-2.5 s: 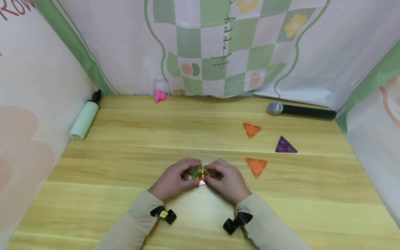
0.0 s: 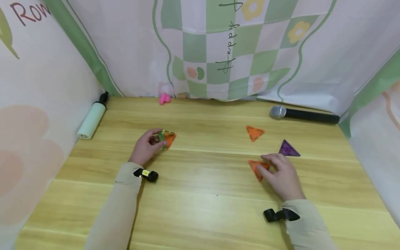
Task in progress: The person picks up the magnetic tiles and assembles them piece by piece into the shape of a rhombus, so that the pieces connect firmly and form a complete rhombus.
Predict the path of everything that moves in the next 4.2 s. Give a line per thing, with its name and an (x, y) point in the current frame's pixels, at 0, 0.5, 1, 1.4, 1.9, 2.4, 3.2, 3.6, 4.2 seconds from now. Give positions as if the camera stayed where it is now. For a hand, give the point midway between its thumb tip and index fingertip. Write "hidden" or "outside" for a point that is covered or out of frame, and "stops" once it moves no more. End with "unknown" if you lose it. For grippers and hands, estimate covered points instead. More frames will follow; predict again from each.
orange triangular magnetic tile: (258, 169) (259, 167) (257, 167) (254, 170) (249, 172) (241, 176) stops
left hand: (173, 136) (173, 135) (169, 133) (177, 136) (201, 148) (219, 161) (239, 172) (243, 175) (249, 174)
right hand: (267, 162) (268, 165) (266, 167) (262, 169) (256, 171) (251, 172) (276, 157) (289, 150) (296, 148)

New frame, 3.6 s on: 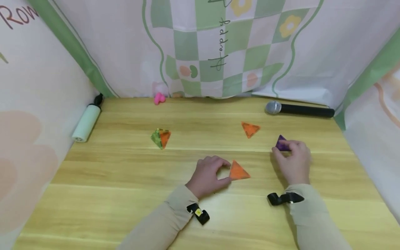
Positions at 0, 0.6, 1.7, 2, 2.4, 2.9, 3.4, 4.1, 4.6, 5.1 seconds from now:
purple triangular magnetic tile: (283, 144) (285, 144) (282, 153) (279, 154) (273, 155) (271, 156) (266, 159) (258, 162) (251, 165) (250, 166)
right hand: (284, 145) (292, 143) (295, 154) (291, 155) (285, 155) (284, 156) (279, 156) (271, 159) (265, 162) (263, 163)

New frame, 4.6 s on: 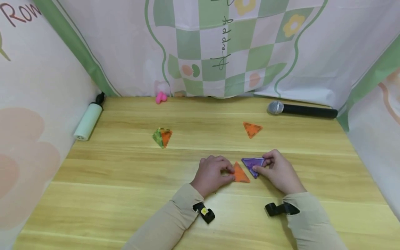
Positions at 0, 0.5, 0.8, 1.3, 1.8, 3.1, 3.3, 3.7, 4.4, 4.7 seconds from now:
left hand: (244, 176) (243, 176) (244, 176) (244, 176) (244, 176) (244, 176) (244, 176) (243, 170) (244, 151) (247, 144)
right hand: (266, 162) (265, 163) (262, 164) (262, 164) (263, 163) (256, 171) (255, 173) stops

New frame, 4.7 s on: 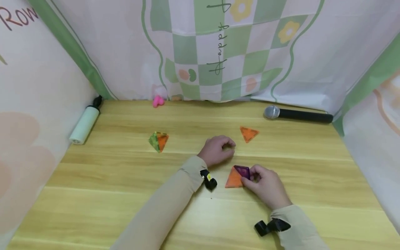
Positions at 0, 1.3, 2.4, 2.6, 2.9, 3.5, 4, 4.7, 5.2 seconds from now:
orange triangular magnetic tile: (249, 134) (250, 137) (241, 141) (241, 142) (239, 145) (236, 155) (232, 158) (228, 162) (226, 165)
left hand: (243, 148) (258, 136) (246, 141) (246, 142) (245, 145) (241, 155) (237, 160) (234, 164) (232, 167)

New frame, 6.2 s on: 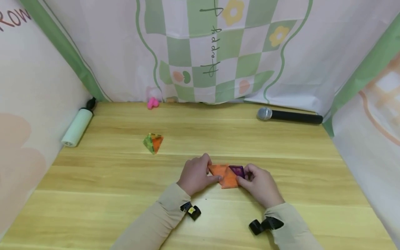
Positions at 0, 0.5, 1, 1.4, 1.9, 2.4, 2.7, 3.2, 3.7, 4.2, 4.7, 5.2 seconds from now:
orange triangular magnetic tile: (218, 171) (218, 171) (219, 172) (221, 172) (222, 171) (226, 171) (228, 170) stops
left hand: (225, 173) (225, 175) (227, 173) (230, 174) (235, 174) (236, 173) (237, 173) (235, 172) (232, 168) (219, 153) (188, 133) (166, 130)
right hand: (248, 178) (249, 176) (248, 176) (248, 176) (248, 176) (244, 175) (242, 173) (239, 174) stops

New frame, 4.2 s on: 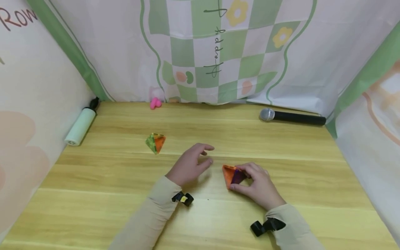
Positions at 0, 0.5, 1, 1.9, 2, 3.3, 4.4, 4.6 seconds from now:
green and orange magnetic tile pyramid: (156, 142) (156, 142) (156, 142) (160, 146) (164, 149) (191, 159) (200, 169) (201, 170)
left hand: (222, 154) (191, 133) (169, 130) (172, 138) (176, 140) (194, 158) (205, 169) (207, 170)

